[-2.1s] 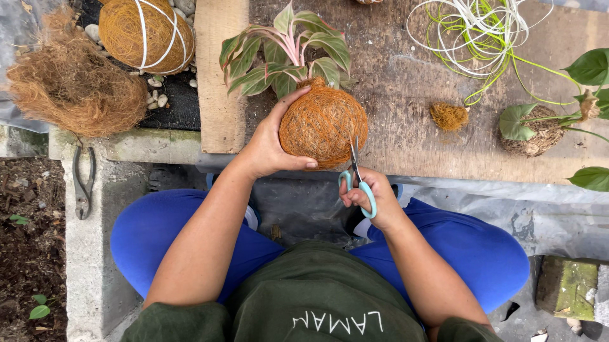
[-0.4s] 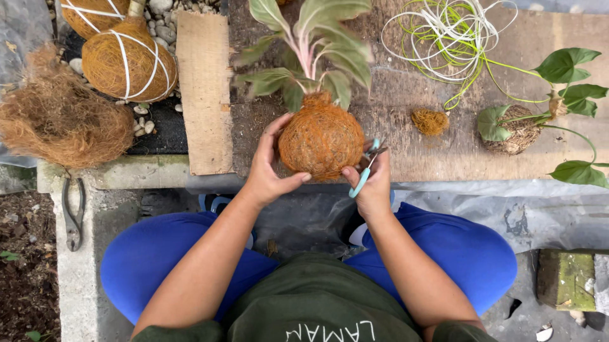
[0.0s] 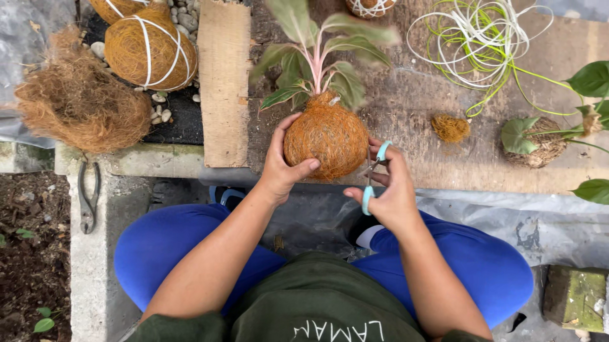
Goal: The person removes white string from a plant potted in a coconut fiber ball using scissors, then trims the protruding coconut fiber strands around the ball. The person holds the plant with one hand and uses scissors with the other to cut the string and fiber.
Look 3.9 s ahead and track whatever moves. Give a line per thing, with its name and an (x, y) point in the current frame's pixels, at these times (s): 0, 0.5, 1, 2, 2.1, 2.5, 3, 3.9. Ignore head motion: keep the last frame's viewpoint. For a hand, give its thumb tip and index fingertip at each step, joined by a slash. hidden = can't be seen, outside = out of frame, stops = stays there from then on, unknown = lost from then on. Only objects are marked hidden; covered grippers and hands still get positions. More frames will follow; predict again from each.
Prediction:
scissors with light blue handles: (374, 171) (356, 201) (353, 198) stops
left hand: (319, 165)/(299, 115) (328, 169)/(294, 115) stops
right hand: (345, 192)/(375, 145) (344, 231)/(343, 212) (344, 221)/(344, 218) (345, 215)/(341, 216) stops

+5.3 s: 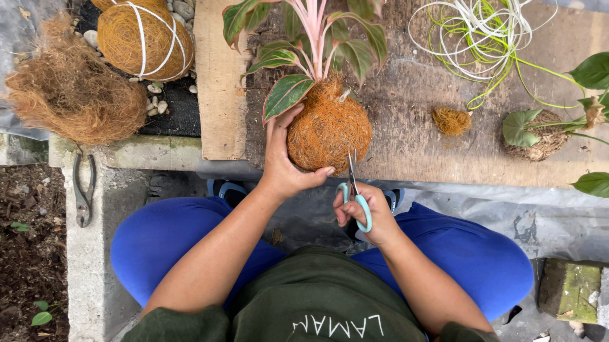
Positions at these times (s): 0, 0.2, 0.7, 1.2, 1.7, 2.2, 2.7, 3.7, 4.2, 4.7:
pink-stemmed plant in coconut fiber ball: (329, 130) (328, 131) (325, 131) (325, 132) (325, 135) (329, 138) (333, 142) (327, 139) (329, 146) (331, 146)
left hand: (331, 169)/(297, 108) (331, 171)/(297, 109) (327, 170)/(296, 110) (326, 172)/(297, 107) (326, 176)/(302, 108) (328, 181)/(311, 116) (331, 184)/(317, 121) (324, 181)/(309, 119) (325, 185)/(318, 130) (327, 188)/(318, 131)
right hand: (345, 207)/(338, 206) (339, 202)/(340, 206) (347, 206)/(342, 207) (347, 206)/(341, 209) (353, 203)/(343, 213) (353, 196)/(345, 209) (358, 194)/(349, 206) (363, 204)/(348, 212) (367, 191)/(346, 211) (361, 190)/(347, 205)

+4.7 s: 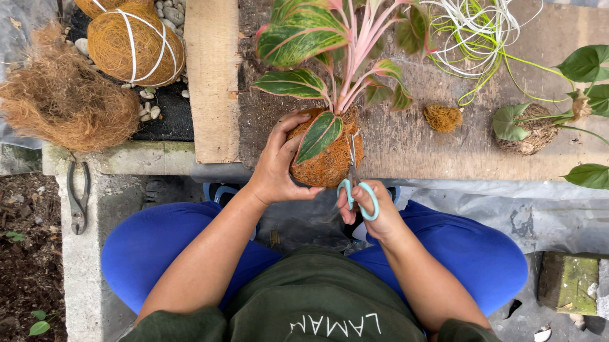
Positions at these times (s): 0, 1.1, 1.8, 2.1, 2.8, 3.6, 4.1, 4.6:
pink-stemmed plant in coconut fiber ball: (325, 146) (316, 137) (321, 144) (320, 143) (316, 140) (319, 143) stops
left hand: (322, 188)/(312, 132) (315, 178)/(298, 120) (318, 184)/(308, 127) (316, 182)/(304, 123) (315, 180)/(298, 122) (315, 184)/(304, 126) stops

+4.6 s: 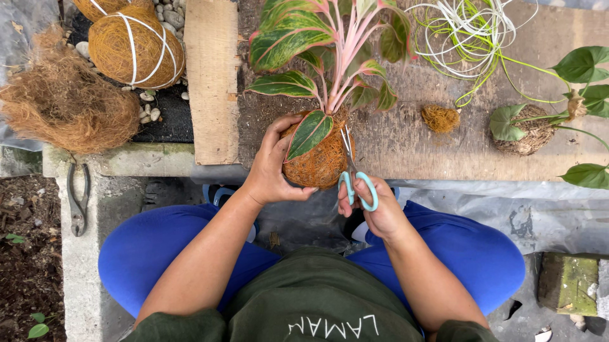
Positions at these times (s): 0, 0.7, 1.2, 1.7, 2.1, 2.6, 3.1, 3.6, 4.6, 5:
pink-stemmed plant in coconut fiber ball: (319, 148) (318, 147) (307, 131) (306, 133) (309, 134) (307, 135) (312, 139) (313, 139) (313, 139) (318, 142)
scissors with light blue handles: (351, 167) (359, 165) (342, 189) (340, 194) (342, 189) (341, 192) (342, 185) stops
left hand: (315, 188)/(305, 130) (314, 187)/(302, 128) (304, 162)/(276, 113) (302, 153)/(276, 117) (302, 149)/(279, 119) (295, 143)/(275, 122) (301, 145)/(284, 123) (299, 143)/(283, 122) (305, 146)/(285, 122) (314, 152)/(291, 123)
right hand: (357, 181)/(342, 196) (364, 182)/(349, 194) (340, 210)/(333, 209) (338, 219)/(334, 211) (340, 212)/(336, 203) (338, 216)/(338, 205) (338, 206)/(341, 202) (343, 212)/(344, 206) (344, 205)/(344, 205) (352, 210)/(339, 206)

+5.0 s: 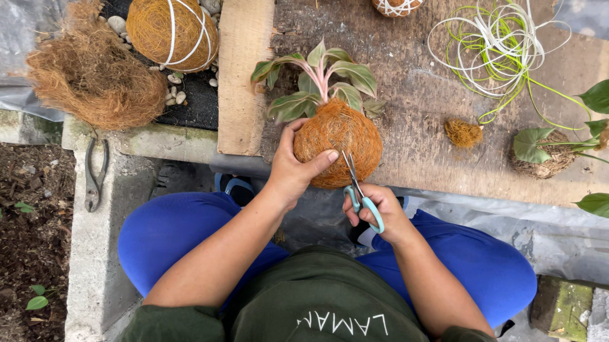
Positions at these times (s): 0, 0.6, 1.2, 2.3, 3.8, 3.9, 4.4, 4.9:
pink-stemmed plant in coconut fiber ball: (337, 143) (327, 133) (329, 137) (332, 141) (344, 131) (351, 134) (344, 158) (329, 128)
scissors with light blue handles: (358, 188) (354, 192) (359, 187) (357, 186) (400, 157) (405, 153) (376, 153) (377, 201)
left hand: (332, 153)/(310, 121) (315, 138)/(297, 116) (318, 142)/(301, 117) (329, 151)/(305, 120) (311, 150)/(309, 119) (321, 156)/(314, 118) (329, 150)/(319, 135) (284, 120)/(309, 119)
right hand: (364, 215)/(349, 209) (355, 217)/(347, 209) (364, 211)/(350, 208) (355, 210)/(347, 207) (371, 163)/(389, 144) (377, 158)/(398, 136) (352, 169)/(372, 126) (358, 216)/(363, 192)

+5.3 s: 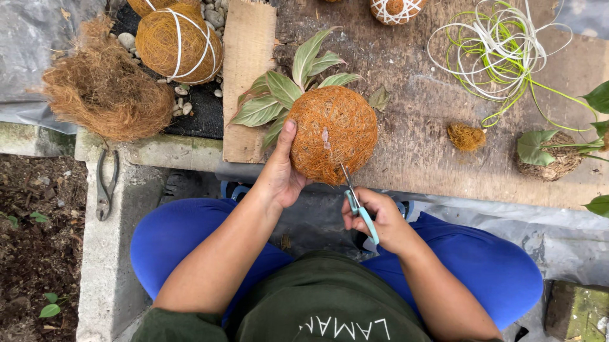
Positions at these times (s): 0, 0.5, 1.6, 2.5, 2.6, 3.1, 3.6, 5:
pink-stemmed plant in coconut fiber ball: (332, 134) (333, 134) (343, 131) (334, 119) (335, 120) (335, 122) (337, 124) (341, 126)
scissors with light blue handles: (355, 199) (360, 198) (364, 196) (357, 189) (357, 188) (356, 188) (358, 184) (357, 182)
left hand: (285, 125)/(315, 126) (289, 123)/(312, 124) (322, 130)/(308, 118) (313, 116)/(301, 105) (314, 117)/(301, 105) (315, 118)/(302, 108) (319, 121)/(304, 109) (313, 123)/(308, 113)
right hand: (349, 228)/(346, 212) (353, 225)/(352, 213) (355, 215)/(354, 202) (350, 208)/(349, 202) (350, 208)/(348, 201) (350, 206)/(347, 200) (353, 204)/(348, 198) (351, 203)/(348, 203)

